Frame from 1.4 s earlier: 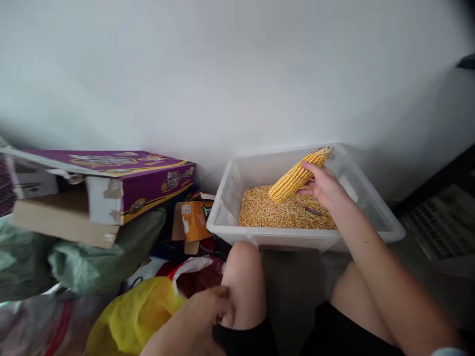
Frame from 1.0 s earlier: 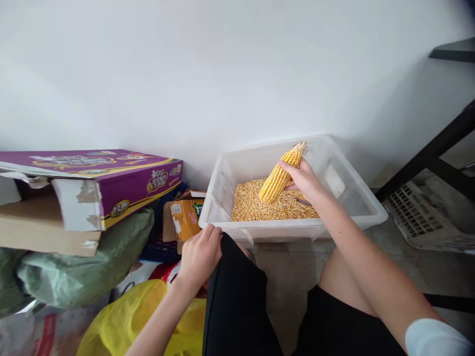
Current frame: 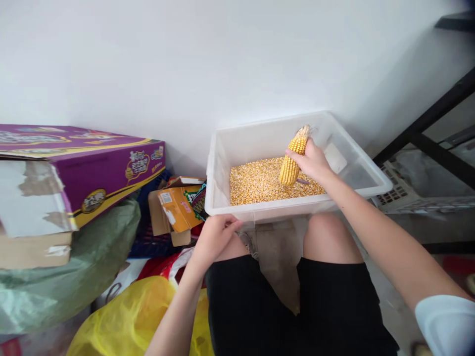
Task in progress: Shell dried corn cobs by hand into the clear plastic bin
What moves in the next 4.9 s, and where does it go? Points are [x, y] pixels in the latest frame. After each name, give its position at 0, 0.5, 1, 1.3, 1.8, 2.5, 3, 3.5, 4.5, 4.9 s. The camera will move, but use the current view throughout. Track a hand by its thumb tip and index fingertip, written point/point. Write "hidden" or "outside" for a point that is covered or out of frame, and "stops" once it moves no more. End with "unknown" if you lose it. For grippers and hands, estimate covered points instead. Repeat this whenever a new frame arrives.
dried yellow corn cob: [294, 156] [293, 156] [291, 161] [289, 161] [290, 166] [289, 162] [287, 163] [275, 149] [254, 143] [255, 143]
left hand: [240, 223]/[240, 230] [240, 242]/[243, 231] [236, 226]/[239, 226] [249, 246]/[253, 244] [238, 232]/[234, 237] [310, 237]/[312, 237] [316, 220]/[317, 220] [283, 169]/[272, 144] [257, 139]/[255, 129] [257, 139]/[255, 127]
right hand: [289, 152]/[297, 144] [287, 154]/[293, 143] [285, 158]/[293, 147] [284, 159]/[291, 148] [282, 162]/[289, 152] [285, 158]/[290, 150] [285, 156]/[289, 150] [273, 149]/[274, 143] [262, 134]/[257, 137] [266, 129]/[263, 135]

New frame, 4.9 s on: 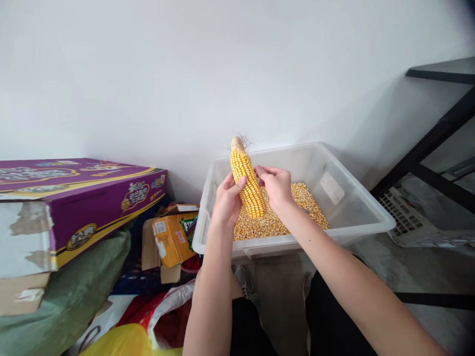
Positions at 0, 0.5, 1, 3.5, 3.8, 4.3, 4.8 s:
dried yellow corn cob: [246, 181] [243, 179] [241, 178] [185, 250] [245, 205] [275, 195] [237, 209]
left hand: [246, 178]/[246, 165] [240, 176]/[243, 165] [235, 174]/[240, 168] [195, 243]/[195, 226] [259, 216]/[248, 193] [284, 202]/[276, 179] [249, 220]/[255, 197]
right hand: [257, 166]/[255, 171] [258, 167]/[257, 183] [261, 174]/[262, 187] [198, 321]/[187, 334] [286, 169]/[278, 182] [289, 176]/[293, 185] [271, 214]/[273, 211]

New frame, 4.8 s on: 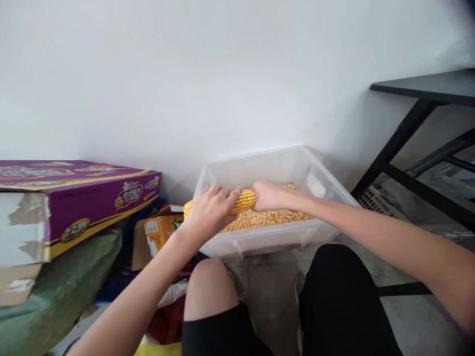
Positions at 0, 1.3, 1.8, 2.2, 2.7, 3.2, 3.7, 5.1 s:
dried yellow corn cob: [224, 204] outside outside outside [111, 319] [140, 319] [135, 301] [232, 191]
left hand: [235, 213]/[240, 191] outside [83, 355]/[106, 347] [90, 351]/[114, 339] [142, 304]/[149, 277] [168, 305]/[170, 276] [160, 289]/[163, 267] [240, 191]/[240, 182]
right hand: [256, 208]/[258, 206] [161, 338]/[166, 326] [176, 350]/[172, 336] [179, 337]/[185, 323] [209, 276]/[197, 280] [258, 296]/[257, 297] [187, 318]/[184, 324] [279, 159]/[279, 172]

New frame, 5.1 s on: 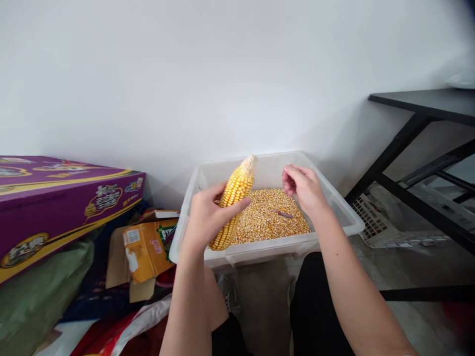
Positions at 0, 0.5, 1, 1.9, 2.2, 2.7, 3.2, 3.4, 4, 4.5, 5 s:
dried yellow corn cob: [232, 204] [198, 213] [155, 224] [207, 204] [218, 199] [227, 192] [231, 197] [234, 202] [244, 211] [249, 210] [249, 210]

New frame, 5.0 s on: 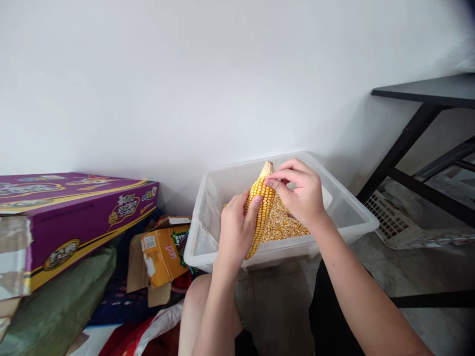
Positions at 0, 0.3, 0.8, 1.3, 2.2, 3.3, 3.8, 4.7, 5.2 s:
dried yellow corn cob: [257, 210] [214, 209] [91, 290] [131, 285] [193, 238] [207, 239] [207, 241] [201, 245] outside
left hand: [262, 200]/[263, 200] [211, 195]/[214, 206] [36, 281]/[94, 267] [102, 265]/[139, 255] [152, 226]/[181, 211] [197, 232]/[204, 229] [192, 233]/[199, 230] [195, 237]/[189, 240] [83, 342]/outside
right hand: [270, 179]/[266, 181] [245, 204]/[248, 209] outside/[179, 352] outside [220, 293]/[220, 299] [221, 230]/[218, 230] [222, 235]/[223, 239] [231, 219]/[230, 222] [163, 337]/[174, 337]

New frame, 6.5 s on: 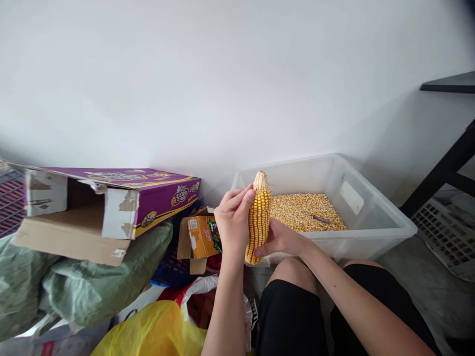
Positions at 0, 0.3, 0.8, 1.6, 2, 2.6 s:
dried yellow corn cob: [258, 219] [262, 216] [254, 219] [247, 223] [258, 214] [254, 216]
left hand: [254, 194]/[254, 187] [259, 190]/[259, 189] [251, 194]/[251, 189] [243, 207]/[248, 207] [239, 281]/[238, 291] [234, 279]/[236, 284]
right hand: [257, 258]/[249, 230] [255, 255]/[253, 227] [260, 254]/[258, 227] [262, 253]/[261, 233] [261, 241]/[267, 225] [260, 241]/[267, 228]

